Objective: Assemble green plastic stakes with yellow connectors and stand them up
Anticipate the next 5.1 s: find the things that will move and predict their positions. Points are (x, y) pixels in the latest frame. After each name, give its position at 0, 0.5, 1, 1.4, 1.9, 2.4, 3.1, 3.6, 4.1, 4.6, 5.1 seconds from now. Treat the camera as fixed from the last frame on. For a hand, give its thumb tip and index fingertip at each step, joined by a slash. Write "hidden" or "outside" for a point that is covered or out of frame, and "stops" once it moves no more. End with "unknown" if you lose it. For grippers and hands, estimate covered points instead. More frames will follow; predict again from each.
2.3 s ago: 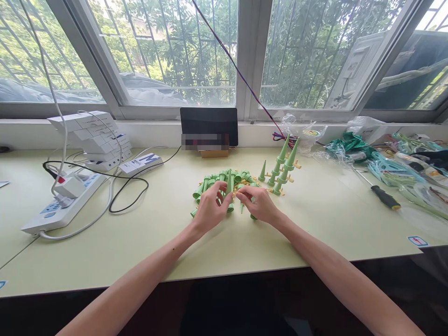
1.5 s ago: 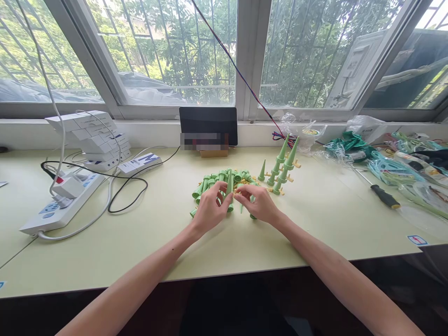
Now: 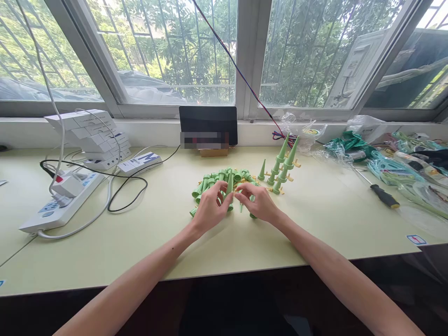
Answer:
right hand: (236, 195)/(236, 195) (237, 193)/(240, 202) (237, 195)/(238, 199) (236, 197)/(236, 196) (238, 193)/(239, 202) (236, 198)/(236, 194) (236, 196)/(237, 199) (236, 197)/(237, 197) (237, 194)/(241, 203) (236, 197)/(238, 199) (237, 195)/(243, 203)

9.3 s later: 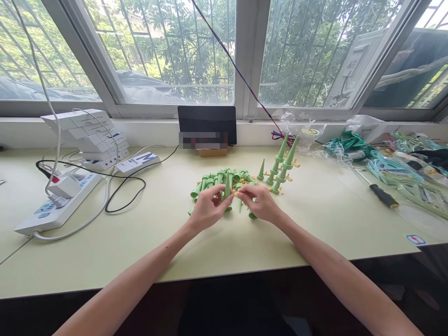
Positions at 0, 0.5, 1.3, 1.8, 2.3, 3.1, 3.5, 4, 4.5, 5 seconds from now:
green plastic cone stake: (227, 189) (231, 199) (250, 170) (263, 151) (266, 155) hidden hidden hidden hidden hidden
small yellow connector: (234, 193) (240, 187) (256, 157) hidden hidden hidden hidden hidden hidden hidden
green plastic cone stake: hidden hidden (246, 194) (246, 194) (246, 194) (246, 194) (246, 194) (246, 194) (246, 194) (238, 188)
left hand: (234, 197)/(233, 196) (236, 203)/(236, 204) (236, 202)/(238, 203) (235, 202)/(238, 205) (235, 202)/(238, 204) (234, 202)/(238, 204) (235, 202)/(237, 202) (234, 201)/(237, 202) (233, 200)/(236, 201) (236, 201)/(235, 195)
right hand: (239, 194)/(239, 200) (240, 192)/(239, 191) (254, 159)/(255, 163) (261, 138)/(264, 141) (261, 142)/(265, 145) (258, 155)/(257, 161) (252, 181)/(253, 184) (250, 186)/(251, 185) (249, 182)/(250, 184) (244, 183)/(244, 184)

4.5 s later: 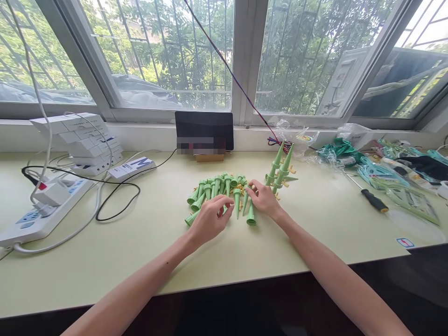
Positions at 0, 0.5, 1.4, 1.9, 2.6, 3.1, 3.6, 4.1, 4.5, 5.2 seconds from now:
green plastic cone stake: (246, 201) (239, 196) (240, 192) (241, 194) (242, 194) (238, 194) (234, 191) (230, 191) (231, 193) (229, 195)
left hand: (232, 207)/(235, 208) (234, 207)/(233, 202) (230, 206)/(228, 206) (232, 207)/(229, 207) (232, 207)/(230, 206) (232, 207)/(229, 204) (232, 203)/(227, 198) (232, 200)/(225, 198) (233, 202)/(224, 198) (233, 200)/(228, 204)
right hand: (247, 188)/(248, 190) (243, 189)/(242, 190) (291, 166)/(286, 169) (283, 175)/(281, 176) (277, 173)/(277, 174) (315, 158)/(313, 170) (251, 176)/(256, 188) (243, 195)/(243, 196) (239, 205)/(240, 202) (239, 206)/(241, 204)

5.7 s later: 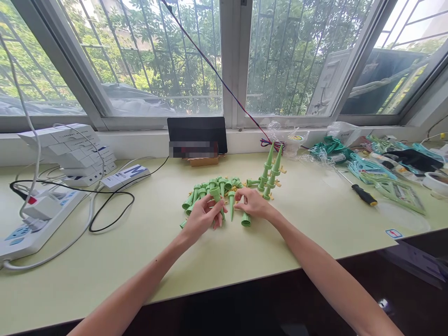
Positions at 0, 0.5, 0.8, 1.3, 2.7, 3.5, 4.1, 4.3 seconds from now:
green plastic cone stake: (218, 200) (218, 201) (218, 201) (221, 203) (223, 208) stops
small yellow connector: (236, 204) (233, 202) (232, 194) (231, 194) (229, 198) stops
left hand: (226, 201)/(225, 203) (225, 199)/(216, 186) (225, 200)/(218, 189) (226, 202)/(221, 192) (228, 203)/(220, 199) stops
right hand: (235, 206)/(237, 203) (233, 202)/(237, 203) (233, 194)/(234, 196) (232, 194)/(232, 195) (230, 199)/(229, 198) stops

